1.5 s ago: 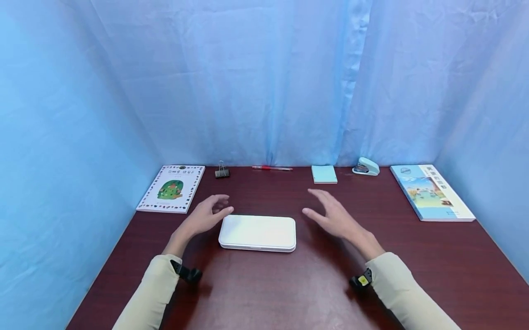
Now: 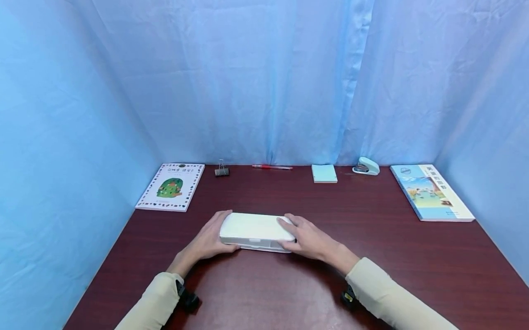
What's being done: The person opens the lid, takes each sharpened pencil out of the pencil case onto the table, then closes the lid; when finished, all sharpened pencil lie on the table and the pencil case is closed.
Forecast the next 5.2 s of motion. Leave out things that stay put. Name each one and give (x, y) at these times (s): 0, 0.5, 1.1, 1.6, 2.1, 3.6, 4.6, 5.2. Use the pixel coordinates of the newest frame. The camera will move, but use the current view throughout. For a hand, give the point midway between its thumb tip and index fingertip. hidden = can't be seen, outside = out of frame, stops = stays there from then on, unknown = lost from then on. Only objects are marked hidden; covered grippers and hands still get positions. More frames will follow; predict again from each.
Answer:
green pencil: hidden (259, 228) (259, 228) (258, 229) (284, 219) (339, 221) stops
dark blue pencil: hidden hidden hidden hidden hidden hidden (259, 222) (296, 220)
right hand: (282, 230) (293, 196) (286, 212) (280, 227) (305, 220) (302, 219) (281, 231) (316, 222)

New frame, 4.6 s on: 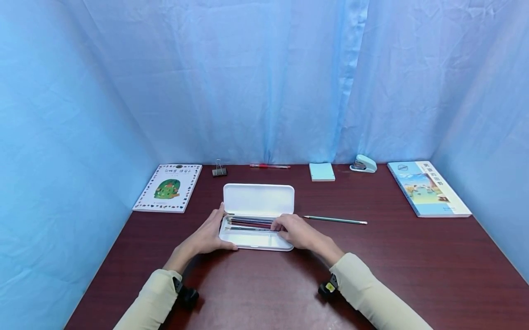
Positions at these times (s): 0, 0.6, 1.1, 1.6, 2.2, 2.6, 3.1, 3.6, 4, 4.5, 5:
dark blue pencil: (258, 223) (295, 220) (336, 230) (337, 230) (345, 232) stops
dark blue pencil: hidden hidden hidden hidden hidden hidden (258, 223) (260, 223) (289, 223) (338, 235) (345, 241)
right hand: (280, 230) (315, 221) (360, 231) (357, 229) (291, 223) (279, 226) (278, 231) (280, 230) (310, 222) (356, 236) (363, 241)

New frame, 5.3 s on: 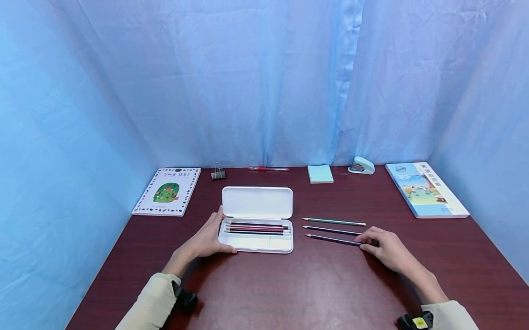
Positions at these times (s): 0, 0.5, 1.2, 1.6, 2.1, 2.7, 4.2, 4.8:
red pencil: (257, 227) (257, 227) (257, 227) (256, 229) (256, 232) (270, 222) (342, 251) (348, 255)
right hand: (361, 242) (312, 226) (274, 228) (274, 227) (274, 231) (290, 222) (347, 242) (276, 228)

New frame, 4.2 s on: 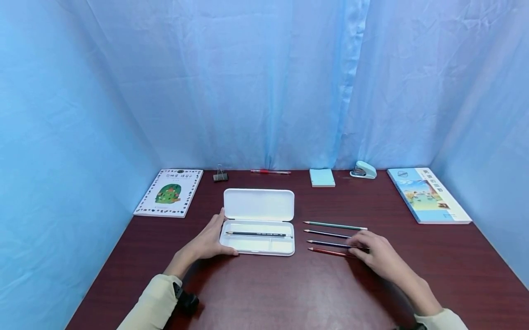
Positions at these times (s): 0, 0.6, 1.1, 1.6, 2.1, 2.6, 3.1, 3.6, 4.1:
black pencil: (258, 234) (258, 234) (258, 234) (266, 228) (333, 241) (349, 266) stops
right hand: (349, 246) (277, 230) (275, 233) (284, 229) (349, 242) (367, 267) (362, 265) (297, 237) (277, 234)

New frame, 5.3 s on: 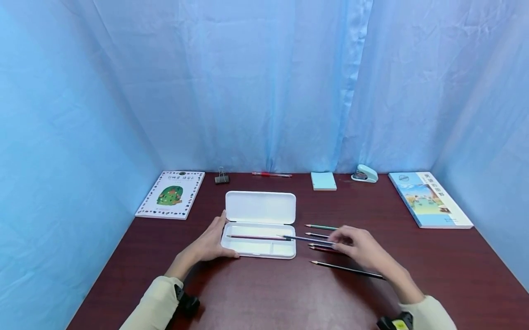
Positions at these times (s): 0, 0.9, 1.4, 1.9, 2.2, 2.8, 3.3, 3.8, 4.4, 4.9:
dark blue pencil: (318, 240) (350, 280) stops
pink pencil: (259, 237) (259, 237) (259, 237) (259, 237) (259, 238) (260, 238) (273, 233) (337, 263) (352, 293) (353, 293)
right hand: (334, 242) (370, 282) (343, 261) (281, 239) (276, 236) (277, 238) (294, 234) (356, 264) (371, 294) (363, 284)

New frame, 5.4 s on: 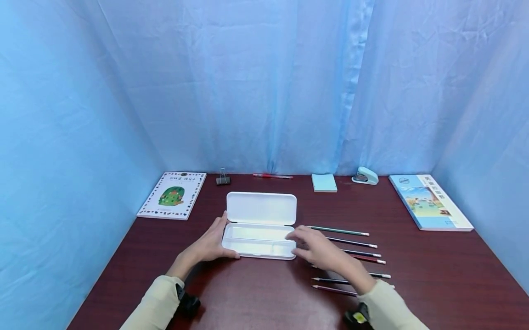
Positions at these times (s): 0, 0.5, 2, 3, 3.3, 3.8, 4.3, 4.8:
pink pencil: hidden hidden (354, 281) (359, 309) (346, 304) stops
right hand: (293, 244) (277, 237) (379, 284) (381, 310) (372, 290) (305, 214) (295, 206) (291, 234)

